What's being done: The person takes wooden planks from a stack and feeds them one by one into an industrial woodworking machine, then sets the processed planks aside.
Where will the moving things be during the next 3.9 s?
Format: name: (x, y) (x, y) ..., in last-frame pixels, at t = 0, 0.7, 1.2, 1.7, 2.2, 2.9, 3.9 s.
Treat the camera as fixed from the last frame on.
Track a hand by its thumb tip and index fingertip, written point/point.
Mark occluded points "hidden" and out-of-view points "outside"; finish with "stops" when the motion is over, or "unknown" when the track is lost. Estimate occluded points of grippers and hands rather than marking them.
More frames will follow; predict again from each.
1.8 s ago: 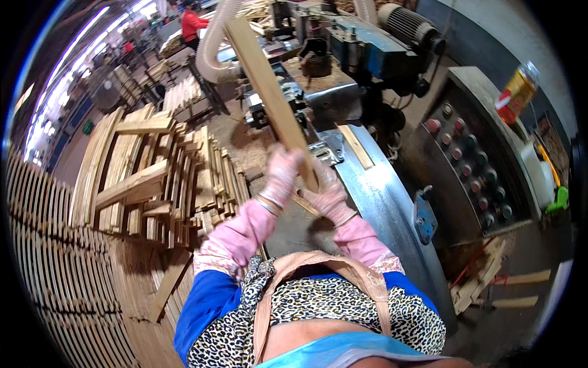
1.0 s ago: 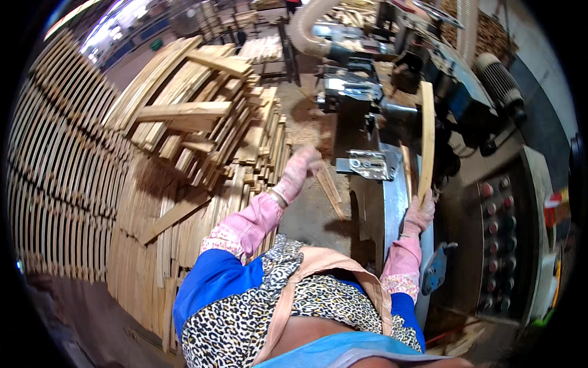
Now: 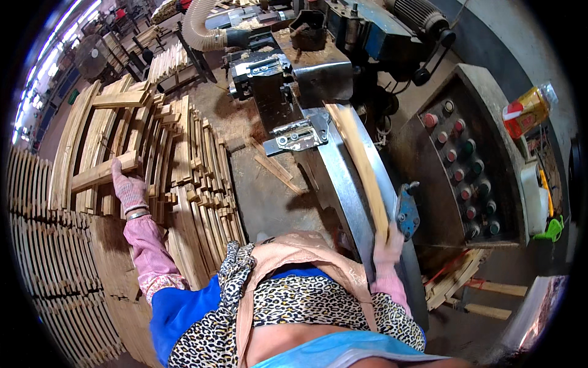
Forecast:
wooden plank: (365, 175) (364, 185) (340, 130) (333, 116) hidden hidden hidden
wooden plank: (104, 172) (105, 170) (144, 192) (147, 210) (121, 167) (379, 120) (352, 157)
wooden plank: (77, 143) (77, 143) (77, 143) (77, 143) (77, 143) (77, 143) (99, 124)
left hand: (114, 160)/(119, 158) (122, 161)/(124, 159) (172, 173)/(180, 173) (170, 198)/(163, 198) (224, 182)/(207, 180) (276, 193)/(269, 176) (103, 135)/(104, 133)
right hand: (378, 228)/(384, 224) (378, 240)/(384, 231) (353, 160)/(355, 154) (314, 176)/(315, 164) (265, 194)/(256, 164) (375, 205)/(390, 194) (374, 212)/(378, 206)

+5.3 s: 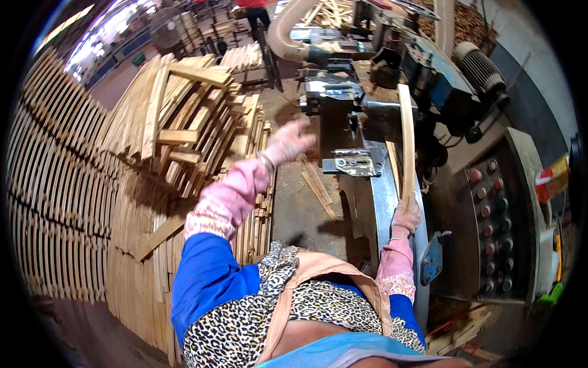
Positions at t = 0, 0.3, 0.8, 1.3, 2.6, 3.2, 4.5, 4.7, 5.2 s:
wooden plank: (407, 143) (398, 206) (400, 186) (388, 164) hidden hidden hidden hidden hidden
wooden plank: (154, 106) (153, 95) (183, 84) (357, 114) (403, 230) (395, 170) hidden hidden hidden
wooden plank: hidden hidden (131, 109) (131, 109) (142, 99) (275, 81) (404, 231) (402, 209) (393, 167)
wooden plank: hidden hidden hidden hidden hidden (132, 103) (135, 100) (143, 94) (138, 113)
left hand: (309, 138)/(304, 122) (183, 110)/(171, 94) (175, 114)/(178, 104) (373, 192)/(365, 164) (144, 125)/(137, 121) (309, 127)/(304, 122) (139, 134)/(119, 125) (142, 132)/(126, 125) (138, 155)/(124, 138)
right hand: (401, 204)/(412, 196) (400, 276)/(410, 268) (403, 231)/(411, 224) (353, 206)/(372, 184) (400, 291)/(413, 283) (363, 189)/(375, 169) (402, 287)/(410, 280) (404, 268)/(413, 262) (393, 189)/(398, 185)

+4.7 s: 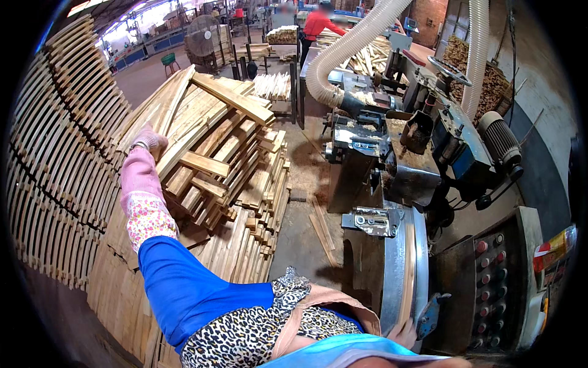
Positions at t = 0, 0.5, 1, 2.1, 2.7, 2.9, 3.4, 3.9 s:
wooden plank: (408, 267) (409, 229) hidden hidden hidden hidden hidden hidden
wooden plank: (173, 106) (166, 127) (170, 174) (418, 301) (409, 233) (402, 294) (409, 236) (407, 217)
wooden plank: hidden (157, 126) (163, 172) (332, 232) (318, 214) (299, 218) (312, 197) (377, 212)
left hand: (163, 145)/(147, 132) (156, 170)/(143, 147) (177, 204)/(179, 192) (342, 247)/(342, 247) (330, 233)/(325, 230) (311, 237)/(305, 235) (324, 218)/(317, 217) (382, 243)/(377, 235)
right hand: (401, 320)/(410, 315) (401, 247)/(407, 243) (376, 244)/(379, 236) (389, 344)/(397, 342) (394, 291)/(408, 282) (393, 336)/(399, 334) (406, 263)/(412, 257) (368, 286)/(385, 272)

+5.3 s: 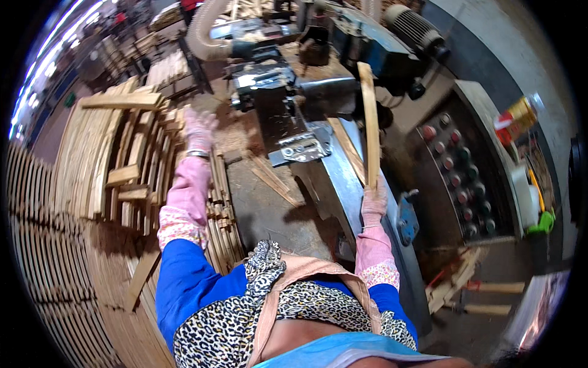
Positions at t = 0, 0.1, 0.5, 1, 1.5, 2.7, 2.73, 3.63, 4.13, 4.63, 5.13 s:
wooden plank: (370, 124) (377, 139) (365, 117) (399, 123) (372, 138) (337, 122) (337, 122) hidden hidden hidden hidden
wooden plank: (120, 100) (120, 100) (120, 100) (120, 100) (124, 101) (361, 194) (368, 208) (358, 183) (378, 112) (377, 187) (360, 168)
wooden plank: (103, 161) (103, 161) (103, 161) (103, 161) (103, 161) (103, 161) (103, 161) (103, 161) (124, 119) (110, 139) (105, 137)
left hand: (185, 112)/(193, 109) (181, 112)/(189, 113) (195, 116)/(206, 121) (169, 117)/(178, 121) (145, 105)/(158, 107) (317, 235)/(321, 211) (314, 236)/(316, 212) (134, 154)/(120, 145) (120, 134)/(119, 127) (116, 131)/(114, 127) (108, 134)/(109, 134)
right hand: (369, 188)/(378, 182) (371, 202)/(380, 195) (363, 171)/(376, 162) (374, 181)/(386, 176) (367, 197)/(382, 186) (374, 261)/(383, 246) (378, 268)/(386, 254) (381, 246)/(388, 234) (371, 183)/(379, 177) (377, 255)/(393, 245) (380, 219)/(382, 216)

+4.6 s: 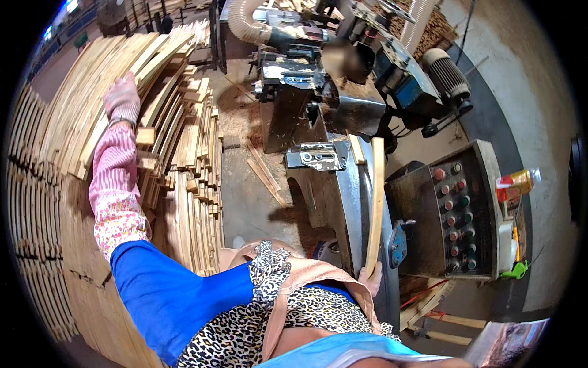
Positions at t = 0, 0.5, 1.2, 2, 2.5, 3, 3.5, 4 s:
wooden plank: (376, 207) (363, 186) (354, 154) hidden hidden hidden hidden hidden
wooden plank: (124, 92) (119, 88) (276, 128) (355, 149) (351, 143) hidden hidden hidden
wooden plank: hidden hidden (130, 110) (146, 105) (312, 123) (359, 163) (354, 150) hidden
wooden plank: (99, 97) (99, 97) (99, 97) (99, 97) (99, 97) (111, 76) (277, 96) (378, 203)
left hand: (128, 85)/(126, 80) (118, 86)/(118, 86) (265, 142)/(256, 126) (168, 63)/(166, 64) (152, 76)/(151, 57) (112, 78)/(111, 72) (284, 99)/(277, 89) (284, 199)/(281, 193)
right hand: (363, 269)/(379, 263) (371, 237)/(373, 234) (288, 160)/(287, 146) (358, 166)/(361, 163) (325, 184)/(330, 171) (364, 194)/(368, 192) (293, 185)/(310, 160) (373, 257)/(383, 249)

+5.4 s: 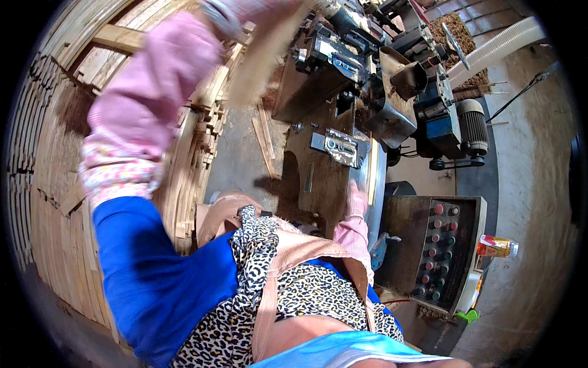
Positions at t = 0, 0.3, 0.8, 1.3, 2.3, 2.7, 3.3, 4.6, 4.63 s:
wooden plank: (266, 55) (368, 114) (386, 192) (375, 188) (374, 162) hidden hidden hidden hidden
wooden plank: hidden (104, 14) (104, 14) (150, 12) (313, 60) (357, 186) (392, 142) (386, 160) (386, 160)
wooden plank: hidden hidden hidden hidden outside outside outside (367, 118) (376, 138)
left hand: outside (371, 146)/(366, 129) (302, 179)/(295, 166) outside (338, 12)/outside (353, 185)/(351, 177) (332, 99)/(331, 74) (349, 180)/(347, 162) (339, 186)/(338, 170)
right hand: (350, 180)/(362, 180) (338, 193)/(358, 180) (354, 238)/(369, 236) (356, 237)/(365, 236) (335, 160)/(344, 149) (339, 250)/(355, 242) (365, 188)/(379, 186) (328, 188)/(352, 174) (332, 202)/(355, 189)

